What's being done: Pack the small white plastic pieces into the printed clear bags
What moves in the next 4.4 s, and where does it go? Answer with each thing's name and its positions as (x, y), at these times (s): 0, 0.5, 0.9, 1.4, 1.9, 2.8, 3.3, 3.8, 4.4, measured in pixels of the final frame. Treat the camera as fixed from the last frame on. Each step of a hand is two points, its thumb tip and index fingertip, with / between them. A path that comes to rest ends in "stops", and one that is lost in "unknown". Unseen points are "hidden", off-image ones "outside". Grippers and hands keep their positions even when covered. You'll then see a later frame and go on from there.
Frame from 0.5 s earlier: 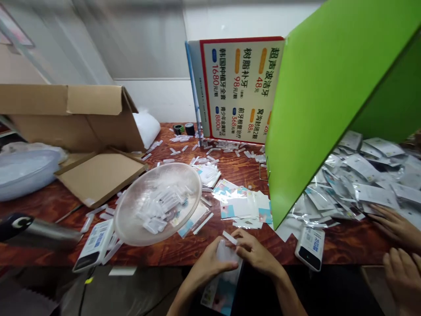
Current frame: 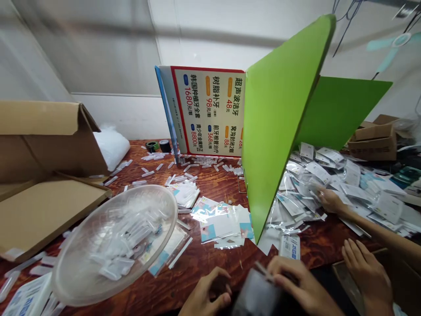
printed clear bag: (218, 228) (218, 228) (218, 228) (218, 228) (218, 228) (200, 272) (205, 301) (208, 313) (197, 315)
small white plastic pieces: hidden hidden hidden (236, 163) (222, 196) (227, 234) (227, 254) (228, 264) (206, 257)
left hand: (230, 297)/(230, 284) (203, 258)/(204, 263) (200, 260)/(201, 264) unknown
right hand: (272, 276)/(274, 286) (321, 210)/(316, 213) (220, 178)/(218, 181) (231, 171)/(232, 169) (219, 196)/(214, 193) (223, 240)/(223, 237) (222, 261)/(222, 262) (218, 271)/(221, 275) (203, 261)/(200, 246)

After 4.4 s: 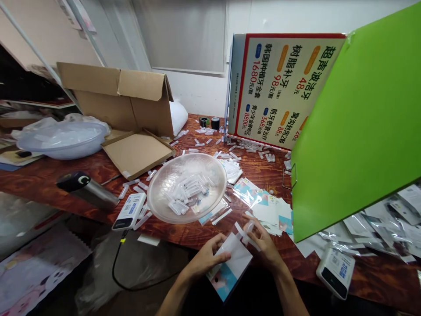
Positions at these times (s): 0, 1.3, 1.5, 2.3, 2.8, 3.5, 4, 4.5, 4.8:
printed clear bag: (229, 266) (199, 252) (214, 254) (238, 245) (245, 297) hidden hidden hidden hidden
small white plastic piece: hidden (198, 208) (224, 213) hidden hidden hidden hidden hidden hidden
left hand: (231, 256)/(229, 249) (193, 245)/(194, 229) (214, 248)/(215, 229) (249, 234)/(245, 221) outside/(251, 303) (267, 229)/(265, 211) (246, 217)/(250, 202) (246, 212)/(247, 200) (245, 209)/(243, 195)
right hand: (247, 230)/(241, 218) (196, 202)/(195, 204) (224, 213)/(225, 208) (256, 228)/(246, 214) outside/(255, 302) (357, 262)/(342, 257) (260, 185)/(257, 188) (266, 155)/(266, 153) (262, 159)/(263, 157)

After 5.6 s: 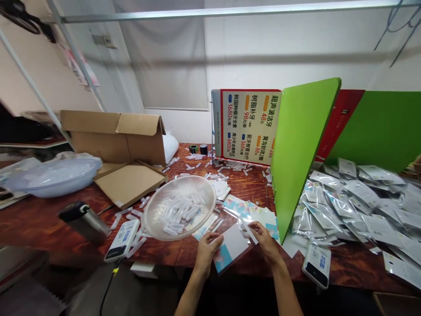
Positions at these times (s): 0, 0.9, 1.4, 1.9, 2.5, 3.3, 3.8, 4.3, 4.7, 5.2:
printed clear bag: (230, 247) (211, 304) (187, 275) (184, 278) outside outside outside hidden hidden hidden
small white plastic piece: hidden hidden hidden (185, 212) (219, 256) hidden hidden hidden hidden hidden
left hand: (224, 236)/(220, 238) (200, 306)/(211, 301) (169, 307)/(176, 275) (168, 298)/(171, 273) (207, 279)/(209, 264) (237, 273)/(226, 264) (249, 268)/(255, 277) (227, 250)/(228, 256) (228, 248)/(230, 253) (226, 247)/(227, 221)
right hand: (248, 226)/(247, 226) (190, 283)/(185, 284) (187, 218)/(183, 218) (190, 209)/(186, 210) (222, 250)/(224, 244) (254, 250)/(241, 277) (293, 268)/(288, 282) (322, 232)/(320, 241) (258, 234)/(263, 234) (241, 241)/(236, 244)

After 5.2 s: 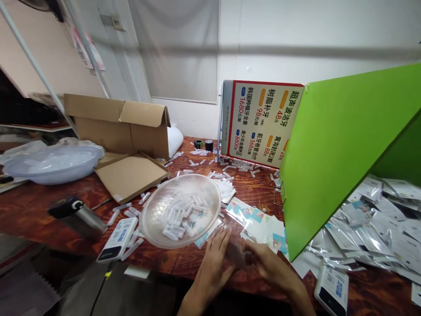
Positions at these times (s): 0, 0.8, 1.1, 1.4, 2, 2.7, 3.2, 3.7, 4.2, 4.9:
printed clear bag: (236, 255) (193, 286) (206, 290) (215, 309) (201, 307) (189, 315) outside outside outside outside
small white plastic piece: hidden hidden hidden hidden hidden hidden (190, 210) (226, 259) hidden hidden
left hand: (230, 262)/(233, 233) (187, 283)/(196, 274) (202, 289)/(210, 281) (216, 296)/(223, 294) (197, 292)/(207, 276) outside/(206, 287) (176, 300)/(177, 274) (226, 315)/(223, 276) outside/(247, 299) outside/(244, 302)
right hand: (250, 260)/(244, 264) (225, 204)/(224, 200) (227, 219)/(225, 217) (227, 267)/(226, 263) (218, 204)/(216, 203) (199, 290)/(202, 289) (192, 215)/(190, 210) (226, 261)/(226, 248) (256, 301)/(248, 292) (254, 315)/(250, 296)

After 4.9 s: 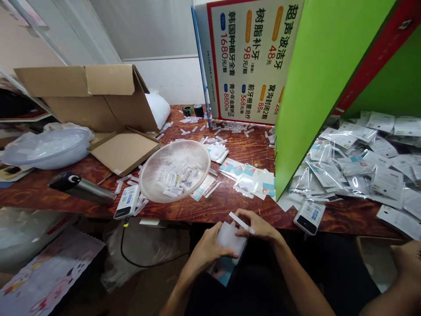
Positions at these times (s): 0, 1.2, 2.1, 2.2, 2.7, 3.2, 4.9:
printed clear bag: (228, 252) (217, 236) (220, 201) (220, 201) (222, 207) (225, 220) hidden
small white plastic piece: hidden (244, 204) (240, 210) (236, 211) (245, 205) (247, 195) hidden
left hand: (239, 254)/(232, 231) (226, 234)/(219, 218) (242, 209)/(242, 212) (235, 202)/(235, 207) (223, 202)/(210, 196) (231, 215)/(228, 207) (214, 224)/(219, 232)
right hand: (236, 237)/(234, 227) (248, 206)/(248, 205) (332, 233)/(317, 217) (354, 237)/(333, 224) (379, 228)/(366, 233) (252, 195)/(249, 191) (330, 196)/(337, 205)

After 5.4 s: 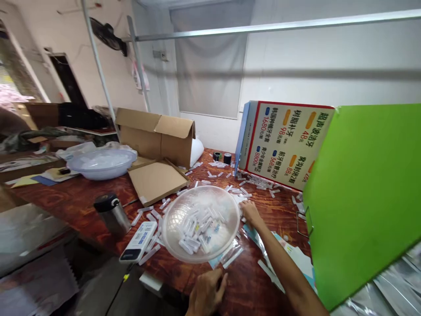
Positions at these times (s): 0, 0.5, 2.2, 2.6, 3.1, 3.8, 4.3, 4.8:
printed clear bag: hidden hidden (276, 259) (276, 259) (284, 273) outside outside outside
small white plastic pieces: hidden (248, 217) hidden (296, 306) (296, 302) (289, 303) outside (269, 311)
left hand: (226, 277)/(225, 289) (226, 277)/(225, 287) (256, 248)/(259, 245) (267, 268)/(267, 266) (269, 276)/(275, 259) outside/(253, 313) outside outside
right hand: (245, 207)/(240, 205) (253, 203)/(251, 202) unknown

